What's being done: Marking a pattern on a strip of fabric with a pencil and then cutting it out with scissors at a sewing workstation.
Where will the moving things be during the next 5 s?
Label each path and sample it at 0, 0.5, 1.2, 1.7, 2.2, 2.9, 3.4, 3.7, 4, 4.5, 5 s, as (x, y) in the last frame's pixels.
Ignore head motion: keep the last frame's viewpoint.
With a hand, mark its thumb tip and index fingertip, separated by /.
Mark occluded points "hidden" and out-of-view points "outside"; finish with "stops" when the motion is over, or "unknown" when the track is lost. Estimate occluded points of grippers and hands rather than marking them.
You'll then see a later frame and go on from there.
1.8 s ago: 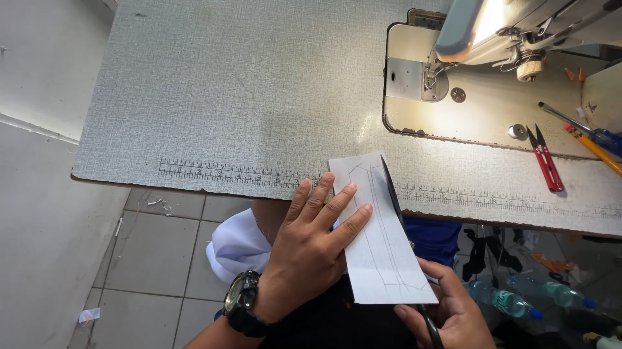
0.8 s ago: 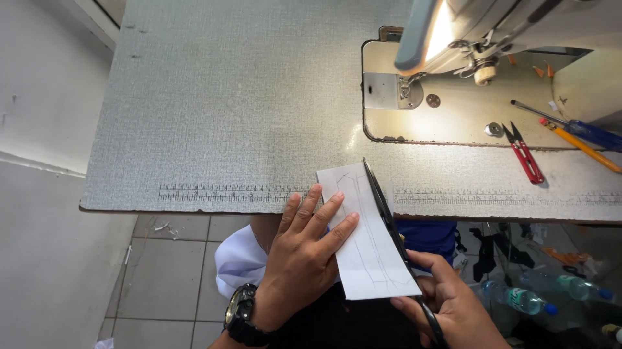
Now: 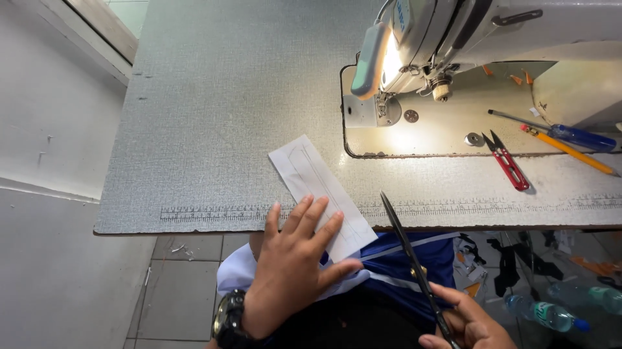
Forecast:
white fabric piece with pencil pattern: (321, 198) (318, 181) (319, 181) (319, 181) (324, 193) (326, 196) (330, 198) (329, 199) (329, 199) stops
large black scissors: (417, 271) (405, 291) (403, 293) (405, 296) (405, 299) (403, 292) stops
left hand: (358, 263)/(339, 215) (350, 238)/(338, 199) (351, 241)/(339, 201) (351, 242)/(340, 202) (328, 243)/(343, 219) (332, 248)/(345, 223) (336, 251)/(348, 226) (335, 251)/(346, 226) (336, 251)/(347, 227) (336, 253)/(350, 229) (337, 256)/(350, 232)
right hand: (434, 336)/(430, 282) (445, 344)/(428, 308) (447, 346)/(429, 307) outside/(429, 311) outside/(429, 312) (440, 348)/(427, 307) unknown

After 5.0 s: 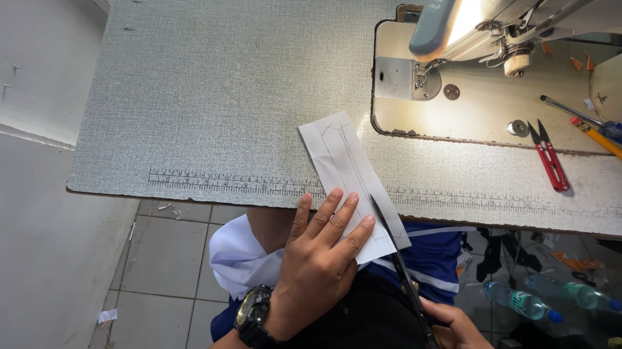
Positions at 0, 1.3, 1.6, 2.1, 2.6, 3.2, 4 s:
white fabric piece with pencil pattern: (354, 186) (358, 192) (360, 197) (357, 195) (345, 179) (333, 169) (327, 159)
large black scissors: (407, 281) (405, 277) (403, 267) (402, 267) (390, 239) (380, 220) (369, 205)
left hand: (354, 247)/(372, 221) (355, 238)/(365, 209) (355, 244)/(371, 217) (355, 241)/(368, 216) (348, 224)/(360, 202) (338, 215)/(351, 193) (331, 205)/(344, 187)
right hand: (436, 348)/(427, 295) (446, 328)/(423, 292) (406, 337)/(410, 279) (403, 338)/(409, 280) (389, 301)/(393, 251) (375, 274)/(380, 227) (359, 252)/(365, 212)

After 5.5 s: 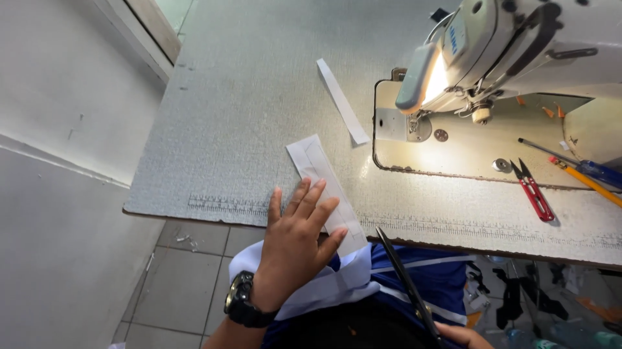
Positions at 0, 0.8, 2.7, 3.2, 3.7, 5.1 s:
white fabric piece with pencil pattern: (327, 195) (325, 191) (338, 210) (343, 219) (348, 228) (358, 249)
large black scissors: (416, 299) (409, 307) (406, 299) (399, 289) stops
left hand: (344, 231)/(335, 205) (347, 227)/(337, 202) (334, 214)/(332, 191) (338, 221)/(334, 197) (343, 228)/(339, 204) (343, 230)/(339, 206)
right hand: outside/(432, 316) outside/(431, 327) outside/(424, 317) outside/(410, 305) outside/(407, 301) outside/(405, 301)

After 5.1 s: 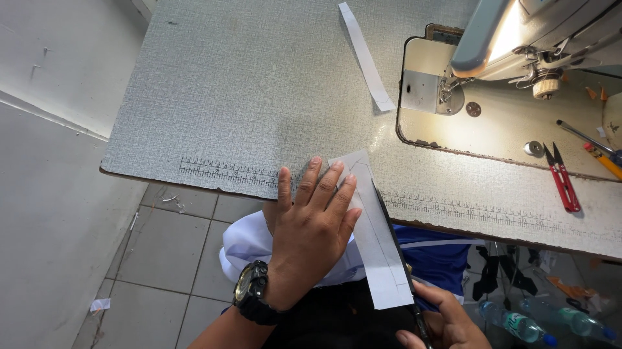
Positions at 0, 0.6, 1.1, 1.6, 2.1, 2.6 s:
white fabric piece with pencil pattern: (373, 231) (372, 234) (368, 238) (340, 194) (327, 163) (333, 158)
large black scissors: (405, 269) (404, 256) (400, 244) (450, 248) (430, 262) (415, 273)
left hand: (358, 208)/(354, 181) (357, 210)/(354, 183) (356, 214)/(353, 186) (341, 220)/(338, 207) (316, 181)/(319, 174) (336, 186)/(333, 153)
right hand: (401, 333)/(408, 282) (397, 317)/(404, 266) (403, 305)/(404, 254) (461, 322)/(464, 261) unknown

